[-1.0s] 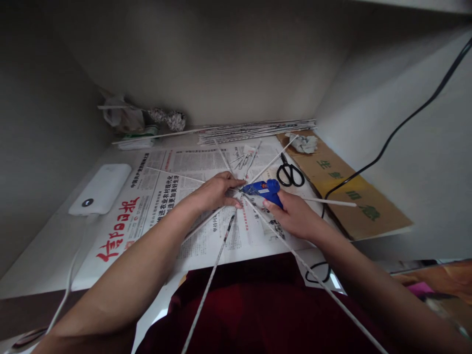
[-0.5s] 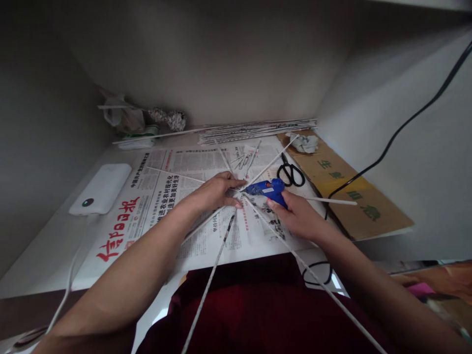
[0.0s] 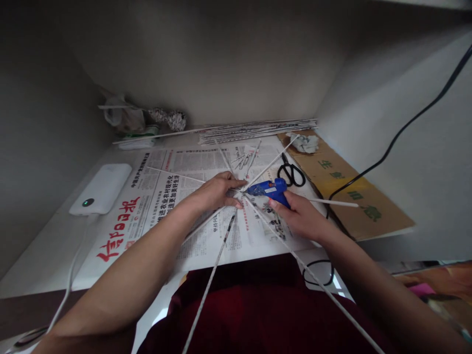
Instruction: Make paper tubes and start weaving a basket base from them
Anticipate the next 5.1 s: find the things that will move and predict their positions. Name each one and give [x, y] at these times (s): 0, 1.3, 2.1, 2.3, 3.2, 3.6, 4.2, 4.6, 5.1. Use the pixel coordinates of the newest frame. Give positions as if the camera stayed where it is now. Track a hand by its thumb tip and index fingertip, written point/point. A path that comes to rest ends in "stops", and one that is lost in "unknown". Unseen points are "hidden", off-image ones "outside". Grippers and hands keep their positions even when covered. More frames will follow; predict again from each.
blue hot glue gun: [272, 189] [316, 181] [267, 189] [270, 187] [272, 186] [269, 183] [273, 184] [325, 172] [379, 175]
right hand: [271, 201]/[274, 206] [314, 194]/[317, 202] [267, 201]/[271, 202] [270, 199]/[272, 205] [269, 195]/[277, 202] [268, 191]/[274, 196] [271, 193]/[276, 198] [321, 177]/[323, 186] [372, 183]/[372, 175]

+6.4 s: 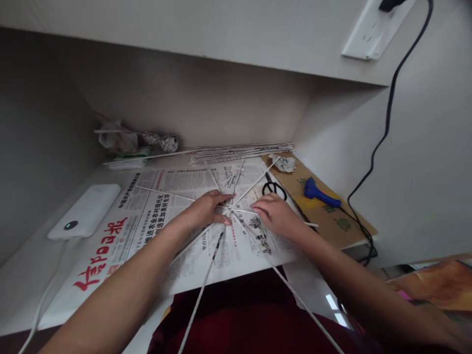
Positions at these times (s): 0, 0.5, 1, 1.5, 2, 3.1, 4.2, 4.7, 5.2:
small newspaper scrap: hidden [239, 170] [232, 158] [233, 199] stops
left hand: [232, 224]/[235, 196] [231, 225]/[234, 195] [231, 224]/[233, 196] [231, 225]/[229, 200] [231, 200]/[226, 197] [224, 196]/[232, 195] [231, 201]/[230, 194] [227, 197]/[228, 197] [233, 196]/[231, 194]
right hand: [256, 209]/[250, 210] [240, 170]/[238, 170] [238, 156]/[236, 155] [232, 194]/[234, 193] [233, 189]/[237, 190] [235, 190]/[234, 190] [232, 200]/[225, 189] [231, 198]/[229, 195] [235, 195]/[235, 192]

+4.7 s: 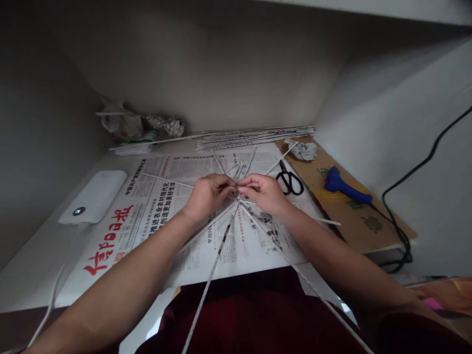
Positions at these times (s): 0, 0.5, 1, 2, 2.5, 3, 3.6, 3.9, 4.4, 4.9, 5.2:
left hand: [235, 188]/[236, 189] [242, 188]/[240, 185] [243, 192]/[239, 189] [236, 198]/[239, 198] [236, 198]/[241, 201] [237, 199]/[242, 201] [236, 198]/[239, 200] [234, 198]/[237, 198] [232, 202]/[236, 197] [231, 201]/[235, 197] [230, 197]/[234, 198]
right hand: [239, 190]/[238, 186] [244, 187]/[245, 183] [241, 191]/[243, 190] [244, 198]/[245, 200] [245, 196]/[243, 195] [246, 198]/[243, 200] [244, 196]/[242, 199] [242, 196]/[242, 199] [244, 196]/[243, 197] [241, 199]/[238, 199] [240, 198]/[238, 200]

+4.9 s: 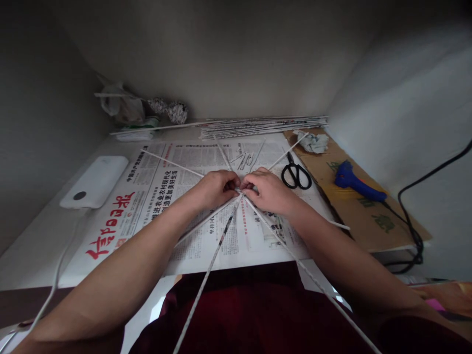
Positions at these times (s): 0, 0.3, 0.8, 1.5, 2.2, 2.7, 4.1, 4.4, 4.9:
left hand: [235, 193]/[239, 189] [234, 189]/[237, 189] [234, 187]/[237, 189] [235, 188]/[236, 189] [237, 194]/[245, 182] stops
right hand: [245, 191]/[242, 190] [244, 190]/[242, 192] [244, 190]/[243, 193] [241, 192]/[243, 193] [247, 190]/[245, 191] [245, 188]/[247, 191] [255, 184]/[257, 186] [249, 186]/[248, 185] [248, 192]/[243, 192]

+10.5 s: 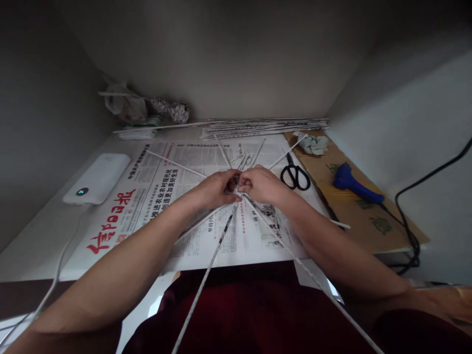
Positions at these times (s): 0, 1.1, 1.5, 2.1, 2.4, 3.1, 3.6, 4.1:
left hand: [240, 199]/[243, 179] [240, 200]/[244, 178] [230, 174]/[230, 168] [234, 172]/[231, 167] [234, 173]/[231, 168] [232, 173]/[231, 168] [236, 166]/[231, 172] [241, 169]/[234, 166]
right hand: [241, 189]/[241, 189] [242, 190]/[242, 190] [242, 189]/[242, 189] [241, 181]/[242, 182] [240, 189]/[241, 190] [239, 187]/[240, 187] [241, 182]/[242, 182] [245, 177]/[245, 178]

